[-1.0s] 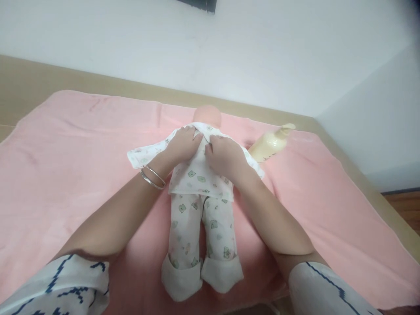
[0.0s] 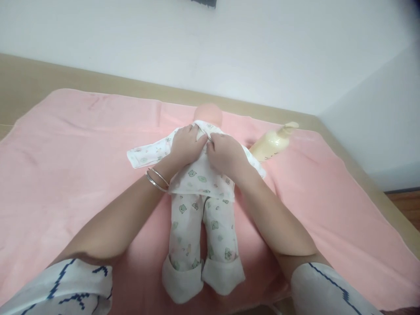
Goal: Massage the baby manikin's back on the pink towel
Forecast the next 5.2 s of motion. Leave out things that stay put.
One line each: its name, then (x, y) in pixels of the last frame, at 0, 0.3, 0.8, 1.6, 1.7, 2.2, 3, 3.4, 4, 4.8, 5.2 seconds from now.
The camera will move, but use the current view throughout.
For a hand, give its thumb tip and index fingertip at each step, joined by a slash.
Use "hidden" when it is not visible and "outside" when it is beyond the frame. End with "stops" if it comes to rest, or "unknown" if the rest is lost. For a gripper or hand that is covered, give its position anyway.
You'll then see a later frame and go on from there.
left hand: (203, 135)/(200, 138) (204, 135)/(201, 134) (203, 135)/(200, 130) (203, 138)/(202, 137) (203, 137)/(203, 140) (202, 140)/(199, 140) (201, 135)/(198, 137) (202, 142)/(201, 150) (202, 136)/(200, 134) (203, 136)/(199, 128) (202, 144)/(204, 150)
right hand: (212, 141)/(210, 150) (211, 136)/(207, 135) (211, 137)/(210, 131) (211, 141)/(210, 144) (211, 144)/(210, 147) (211, 138)/(207, 134) (209, 142)/(207, 145) (211, 134)/(211, 136) (209, 143)/(206, 142) (211, 136)/(210, 130) (211, 137)/(210, 134)

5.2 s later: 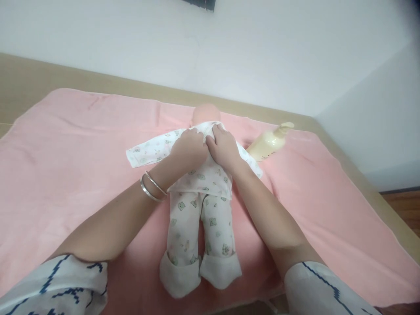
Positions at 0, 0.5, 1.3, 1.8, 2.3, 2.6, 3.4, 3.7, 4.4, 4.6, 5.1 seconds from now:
left hand: (201, 142)/(202, 149) (200, 134)/(199, 137) (201, 137)/(199, 145) (200, 133)/(198, 138) (200, 133)/(198, 131) (200, 133)/(198, 131) (199, 133)/(196, 128) stops
right hand: (209, 136)/(208, 133) (207, 139)/(211, 140) (208, 135)/(209, 139) (210, 140)/(207, 145) (209, 134)/(209, 137) (209, 134)/(210, 137) (205, 139)/(201, 131) (207, 139)/(203, 129) (205, 140)/(203, 128) (210, 136)/(208, 119) (207, 140)/(204, 133)

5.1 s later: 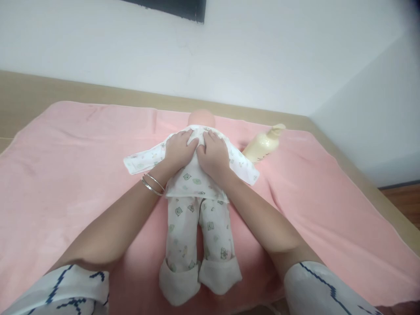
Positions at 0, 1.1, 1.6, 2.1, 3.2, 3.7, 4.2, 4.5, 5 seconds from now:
left hand: (195, 139)/(194, 132) (196, 139)/(196, 140) (196, 139)/(195, 136) (196, 139)/(194, 131) (264, 99)/(283, 104) (218, 105)/(231, 104) (143, 68)/(182, 53) (142, 62)/(182, 49) (180, 82)/(242, 76)
right hand: (202, 145)/(199, 138) (202, 145)/(199, 137) (202, 145)/(199, 138) (203, 144)/(201, 135) (269, 102)/(267, 98) (265, 114)/(259, 122) (265, 122)/(258, 130) (266, 122)/(261, 123) (180, 160)/(200, 65)

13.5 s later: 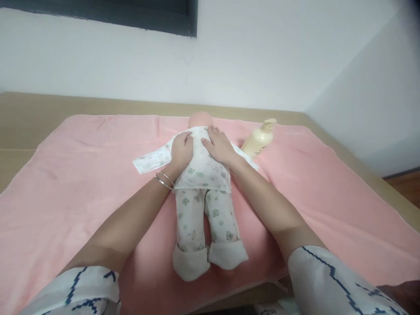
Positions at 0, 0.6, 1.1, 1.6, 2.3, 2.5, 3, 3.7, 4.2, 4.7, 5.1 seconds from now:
left hand: (190, 137)/(195, 134) (189, 139)/(193, 133) (189, 139)/(194, 134) (189, 140)/(193, 133) (192, 136)/(191, 131) (195, 139)/(196, 141) (197, 144)/(199, 150) (200, 150)/(203, 150) (195, 139)/(198, 146) (195, 137)/(196, 133) (196, 137)/(196, 136)
right hand: (202, 139)/(208, 128) (197, 146)/(195, 134) (194, 155)/(195, 138) (196, 150)/(198, 135) (198, 144)/(200, 131) (201, 140)/(206, 128) (203, 141)/(208, 135) (205, 140)/(207, 137) (205, 148)/(207, 150) (205, 137)/(205, 143) (206, 138)/(206, 141)

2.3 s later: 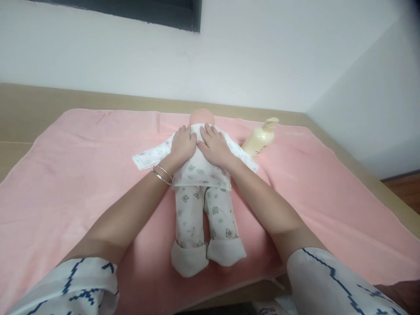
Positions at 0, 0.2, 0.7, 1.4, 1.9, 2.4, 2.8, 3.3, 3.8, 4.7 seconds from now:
left hand: (193, 133)/(192, 128) (195, 136)/(196, 138) (197, 141)/(199, 148) (200, 148)/(203, 147) (196, 136)/(198, 143) (196, 134)/(197, 130) (196, 134)/(197, 133) (197, 144)/(199, 148) (200, 134)/(197, 136) (198, 135)/(197, 130)
right hand: (199, 141)/(200, 128) (201, 137)/(206, 126) (203, 138)/(208, 133) (206, 137)/(207, 134) (205, 145)/(208, 148) (206, 134)/(206, 141) (206, 135)/(206, 139) (207, 135)/(208, 139) (203, 138)/(206, 139) (204, 135)/(206, 132)

